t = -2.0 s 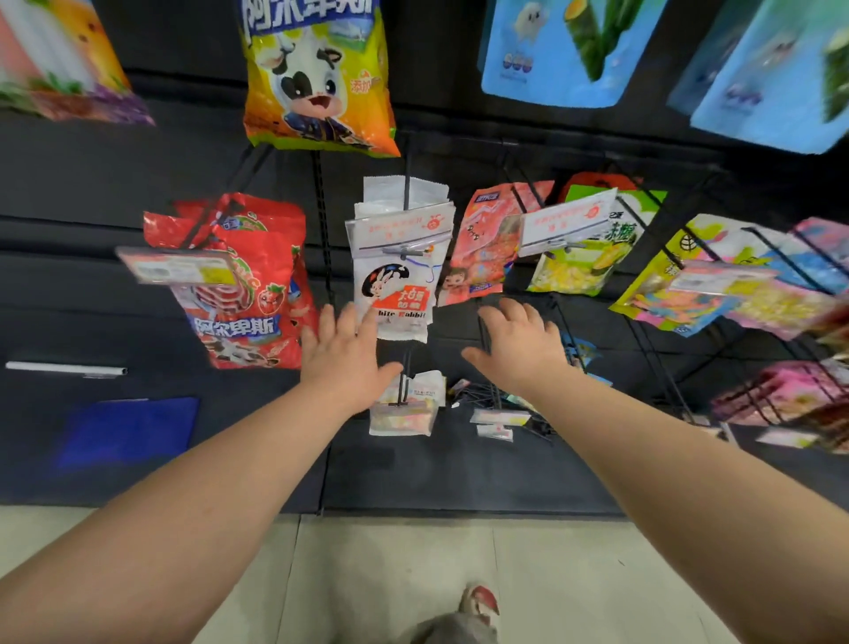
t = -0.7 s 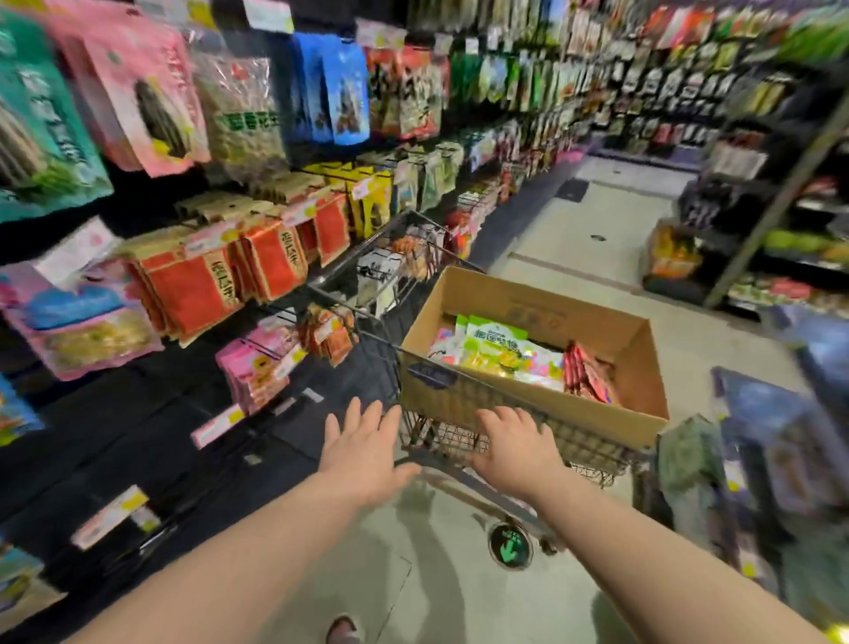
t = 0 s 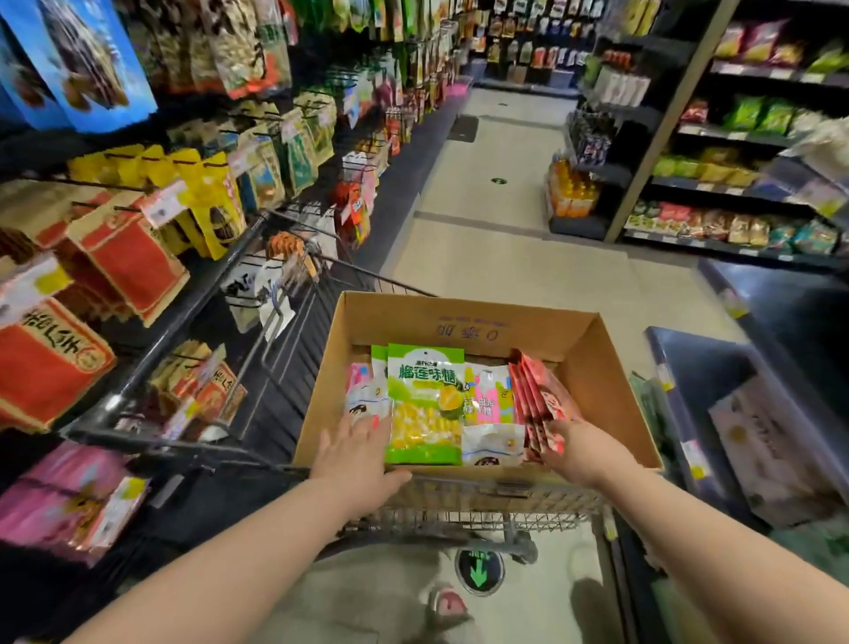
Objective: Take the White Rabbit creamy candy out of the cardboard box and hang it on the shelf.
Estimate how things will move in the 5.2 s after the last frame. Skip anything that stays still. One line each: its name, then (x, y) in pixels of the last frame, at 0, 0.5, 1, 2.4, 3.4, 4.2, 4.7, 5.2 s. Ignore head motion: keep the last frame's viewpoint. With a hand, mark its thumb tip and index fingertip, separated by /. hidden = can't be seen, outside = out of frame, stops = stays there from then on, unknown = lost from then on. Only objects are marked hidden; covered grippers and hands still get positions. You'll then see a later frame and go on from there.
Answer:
White Rabbit candy bag: (494, 447) (494, 447) (479, 414) (469, 384) outside hidden hidden hidden
White Rabbit candy bag: (367, 404) (367, 404) (371, 403) (406, 413) hidden hidden hidden hidden
left hand: (411, 463)/(389, 407) (407, 424)/(380, 396) (394, 426)/(360, 415) (399, 416)/(396, 418) unknown
right hand: (542, 454)/(546, 431) (507, 443)/(515, 438) (486, 400)/(487, 408) (473, 386)/(474, 381) outside unknown

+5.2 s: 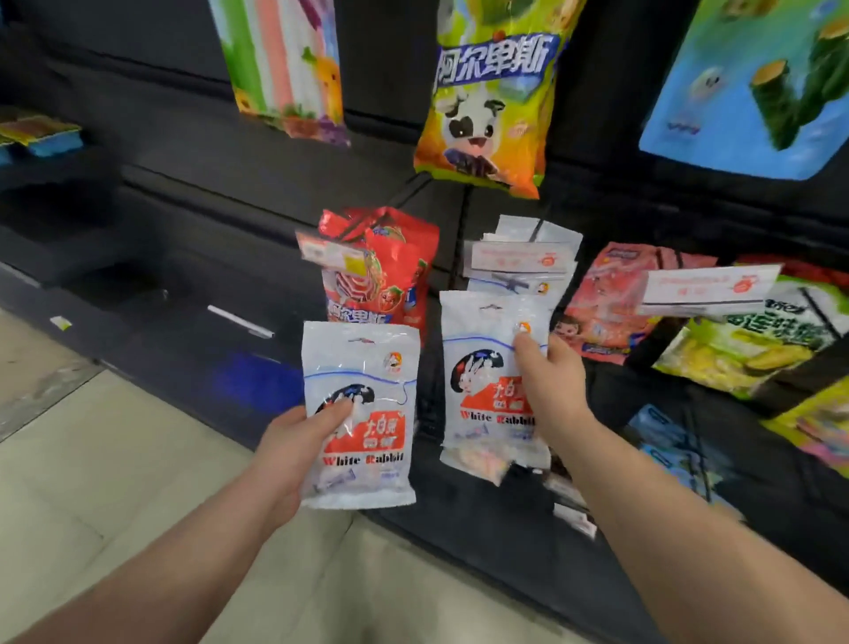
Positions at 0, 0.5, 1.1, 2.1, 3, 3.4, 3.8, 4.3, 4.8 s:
White Rabbit candy bag: (494, 376) (506, 354) (496, 345) (511, 328) hidden hidden hidden hidden hidden
White Rabbit candy bag: (359, 414) (369, 384) (370, 384) (372, 390) (483, 354) (486, 347) (491, 345) (490, 341) (494, 329)
left hand: (352, 407)/(354, 413) (369, 378)/(374, 386) (372, 381)/(379, 387) (375, 385)/(382, 390) (469, 321)/(485, 343) (477, 314)/(489, 337) (481, 313)/(491, 337) (480, 307)/(482, 328) (489, 291)/(481, 313)
right hand: (519, 331)/(509, 340) (540, 309)/(529, 316) (528, 307)/(516, 318) (540, 283)/(531, 303) (534, 306)/(535, 326) (535, 302)/(531, 312) (531, 294)/(530, 297) (527, 286)/(525, 291) (532, 272)/(543, 279)

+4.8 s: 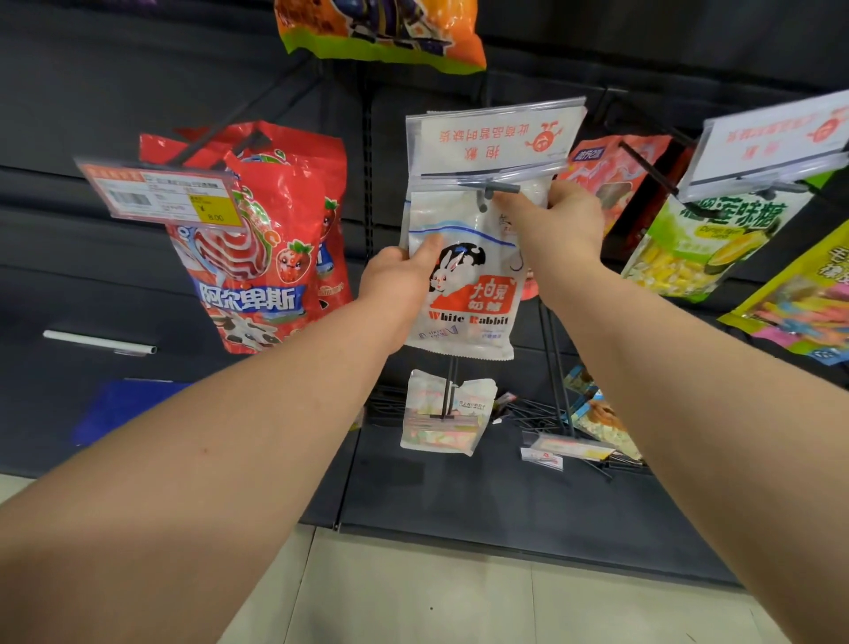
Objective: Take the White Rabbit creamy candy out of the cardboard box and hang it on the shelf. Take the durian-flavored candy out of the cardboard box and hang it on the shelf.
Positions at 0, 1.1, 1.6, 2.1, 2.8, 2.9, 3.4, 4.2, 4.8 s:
left hand: (438, 223)/(431, 257) outside/(834, 427) unknown
right hand: (495, 182)/(508, 192) outside unknown

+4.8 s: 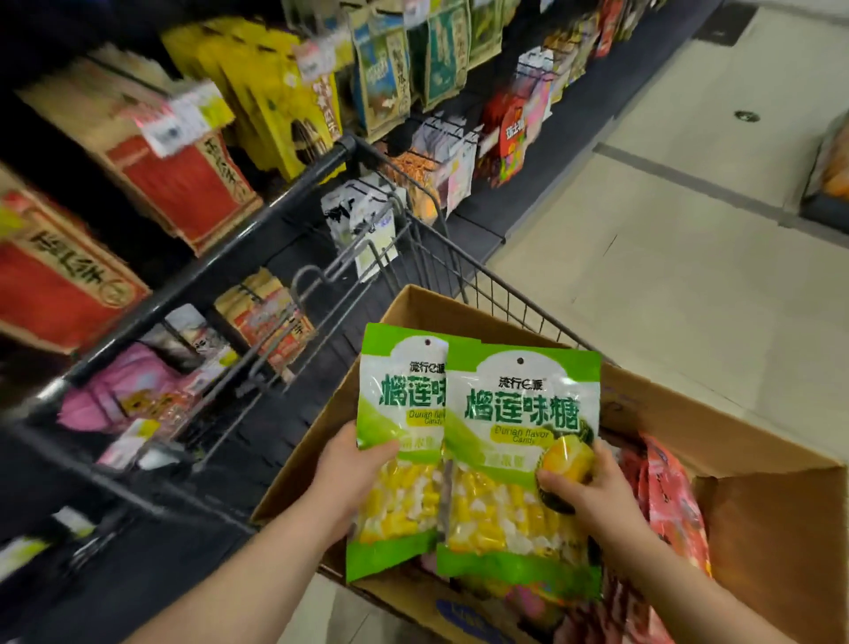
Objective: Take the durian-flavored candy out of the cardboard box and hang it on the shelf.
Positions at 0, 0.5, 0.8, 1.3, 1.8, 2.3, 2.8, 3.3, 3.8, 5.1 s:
green durian candy bag: (521, 466) (256, 597) outside hidden hidden hidden hidden hidden hidden hidden
green durian candy bag: (402, 449) outside hidden hidden hidden hidden hidden hidden hidden hidden
left hand: (403, 443)/(395, 429) outside unknown
right hand: (535, 477)/(560, 438) (292, 588)/(326, 511) outside unknown

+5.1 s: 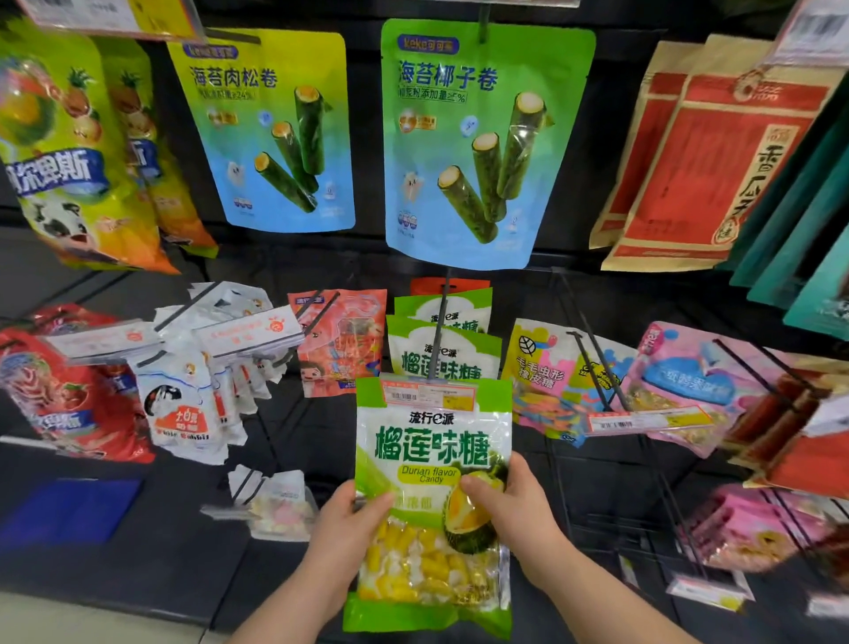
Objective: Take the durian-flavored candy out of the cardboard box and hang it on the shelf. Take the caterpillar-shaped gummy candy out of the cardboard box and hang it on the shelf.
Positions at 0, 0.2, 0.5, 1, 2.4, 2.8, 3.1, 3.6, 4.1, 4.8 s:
green durian candy bag: (431, 505) (432, 498) (425, 501) (432, 462) (430, 409) stops
left hand: (391, 496)/(388, 488) (394, 488)/(393, 478) (386, 489)/(386, 481) (401, 458)/(394, 452) outside/(545, 541) outside unknown
right hand: (460, 474)/(477, 461) (466, 470)/(481, 453) (455, 471)/(470, 457) (458, 437)/(474, 432) outside/(693, 637) outside unknown

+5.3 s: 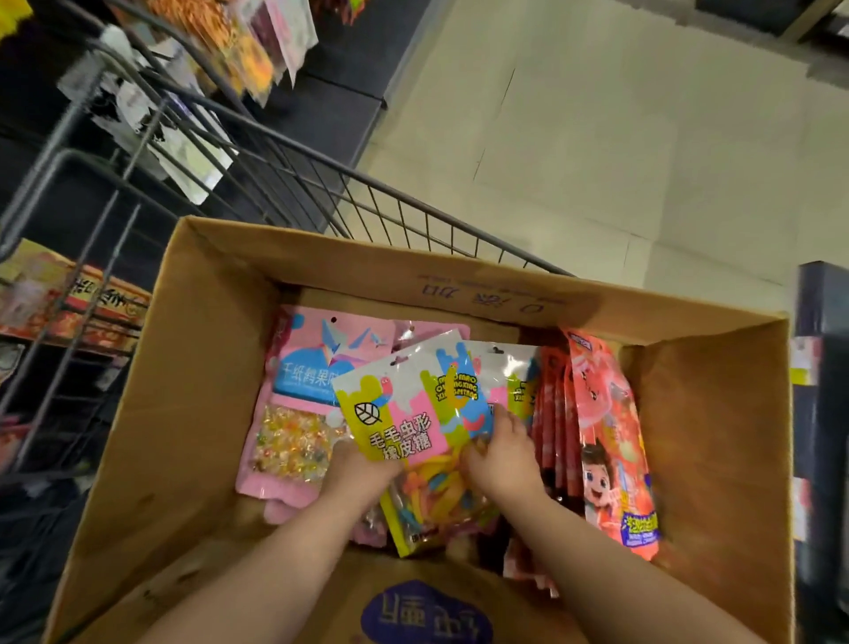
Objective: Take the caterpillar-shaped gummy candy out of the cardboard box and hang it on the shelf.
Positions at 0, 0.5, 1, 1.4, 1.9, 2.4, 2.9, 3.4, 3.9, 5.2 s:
colorful caterpillar gummy bag: (418, 438) (359, 420) (307, 438) (326, 438) (241, 424) outside hidden hidden hidden hidden
colorful caterpillar gummy bag: (505, 398) (479, 437) (446, 447) (446, 439) (435, 364) (107, 505) hidden hidden hidden hidden
left hand: (409, 461)/(386, 451) (341, 446)/(338, 425) (276, 448)/(279, 438) (295, 461)/(297, 446) (197, 479)/(195, 451) outside unknown
right hand: (471, 446)/(492, 405) (463, 450)/(488, 406) (457, 456)/(501, 398) (460, 442)/(457, 423) (455, 368)/(456, 361) (110, 484)/(99, 448) unknown

